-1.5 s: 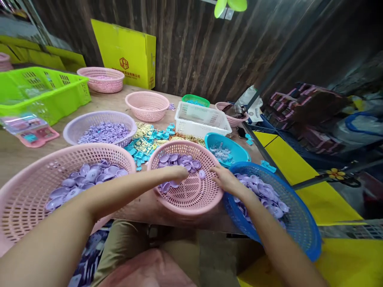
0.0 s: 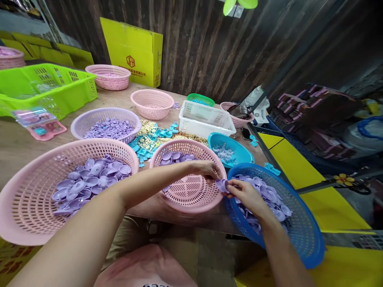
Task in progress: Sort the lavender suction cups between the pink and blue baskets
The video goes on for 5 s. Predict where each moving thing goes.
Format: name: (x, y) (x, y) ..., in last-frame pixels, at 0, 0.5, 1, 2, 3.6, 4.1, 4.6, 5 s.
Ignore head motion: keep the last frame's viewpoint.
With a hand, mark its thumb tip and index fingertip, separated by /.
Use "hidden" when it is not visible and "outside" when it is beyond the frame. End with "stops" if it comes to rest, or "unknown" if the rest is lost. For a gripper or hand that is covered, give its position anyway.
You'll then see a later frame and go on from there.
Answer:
lavender suction cup: (228, 187) (269, 190) hidden hidden hidden hidden hidden hidden
left hand: (210, 185)/(219, 182) (206, 173)/(208, 173) (170, 189)/(174, 191) (191, 179)/(201, 176) unknown
right hand: (223, 186)/(222, 190) (258, 183)/(256, 181) (198, 173)/(191, 169) (201, 181)/(198, 177) (198, 180)/(193, 174) (198, 176)/(192, 176) (189, 191)/(176, 190) (183, 193)/(177, 194)

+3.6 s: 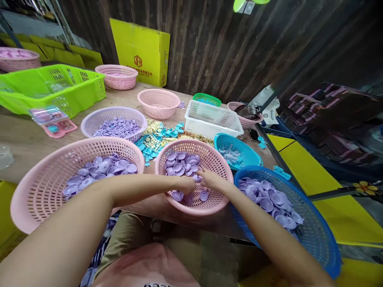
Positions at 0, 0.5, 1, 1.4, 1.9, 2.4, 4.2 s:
lavender suction cup: hidden (180, 196) (180, 196) (182, 192) (284, 190) hidden hidden
lavender suction cup: hidden hidden hidden (172, 174) (261, 182) hidden hidden
right hand: (204, 181)/(198, 175) (204, 178)/(197, 177) (194, 192)/(181, 191) (188, 194)/(182, 195) (277, 190)/(272, 188) (203, 195)/(199, 190) unknown

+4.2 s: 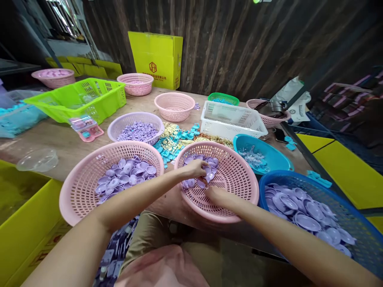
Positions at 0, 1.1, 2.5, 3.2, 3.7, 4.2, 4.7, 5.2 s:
lavender suction cup: (207, 171) (208, 183) hidden hidden hidden hidden hidden hidden
lavender suction cup: hidden hidden hidden (197, 175) (193, 174) (195, 181) (203, 188) (205, 185)
left hand: (204, 175)/(213, 172) (207, 183)/(207, 190) (163, 170)/(164, 160) (194, 174)/(200, 174) (201, 177)/(200, 170) (200, 180)/(201, 179) (207, 187)/(212, 186) (206, 187)/(214, 188)

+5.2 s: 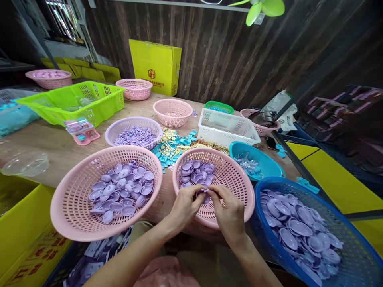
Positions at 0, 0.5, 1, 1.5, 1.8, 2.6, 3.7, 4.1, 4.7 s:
lavender suction cup: (204, 191) (202, 188) (193, 187) hidden hidden hidden hidden hidden hidden
lavender suction cup: hidden hidden hidden hidden hidden (186, 180) (190, 181) (193, 182) (192, 185)
left hand: (205, 193)/(212, 194) (200, 192)/(207, 194) (183, 186)/(188, 184) (173, 179)/(175, 166) (186, 179)/(190, 168) (187, 178)/(192, 180) (189, 180)/(195, 180) (192, 183)/(198, 180) (189, 186)/(192, 185)
right hand: (210, 189)/(206, 190) (207, 191)/(205, 196) (202, 184)/(200, 189) (206, 188)/(204, 190) (212, 184)/(208, 186) (203, 192)/(199, 190) (200, 176)/(202, 185) (195, 182)/(195, 187) (195, 184)/(193, 191)

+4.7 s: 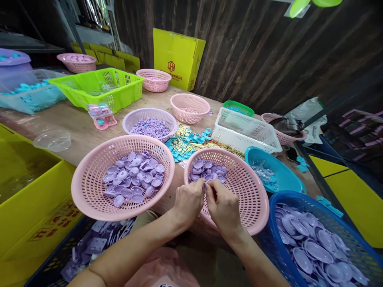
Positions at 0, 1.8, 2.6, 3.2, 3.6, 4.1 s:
lavender suction cup: hidden (228, 188) (223, 189) (221, 188) (217, 187) hidden
left hand: (201, 185)/(203, 184) (230, 188)/(236, 187) (218, 188)/(219, 192) (215, 188)/(214, 188) (212, 190)/(213, 191) (158, 165)/(160, 151)
right hand: (210, 185)/(206, 191) (251, 192)/(246, 188) (229, 190)/(226, 190) (227, 189)/(224, 193) (221, 188)/(217, 194) (208, 185)/(203, 184)

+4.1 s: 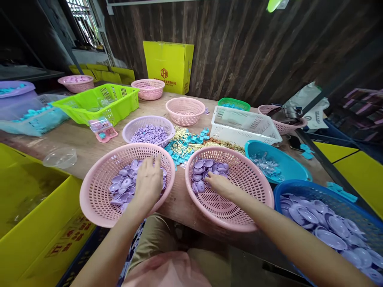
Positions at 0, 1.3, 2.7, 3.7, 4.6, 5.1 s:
lavender suction cup: hidden (203, 178) (208, 187) (213, 186) hidden hidden
left hand: (158, 169)/(159, 156) (207, 177)/(207, 174) (207, 182)/(213, 179) (210, 186)/(214, 185) (165, 169)/(165, 164) (218, 175)/(221, 177)
right hand: (212, 184)/(207, 184) (223, 191)/(218, 192) (221, 182)/(220, 185) (218, 186)/(215, 189) (218, 184)/(216, 186) (214, 190)/(208, 191)

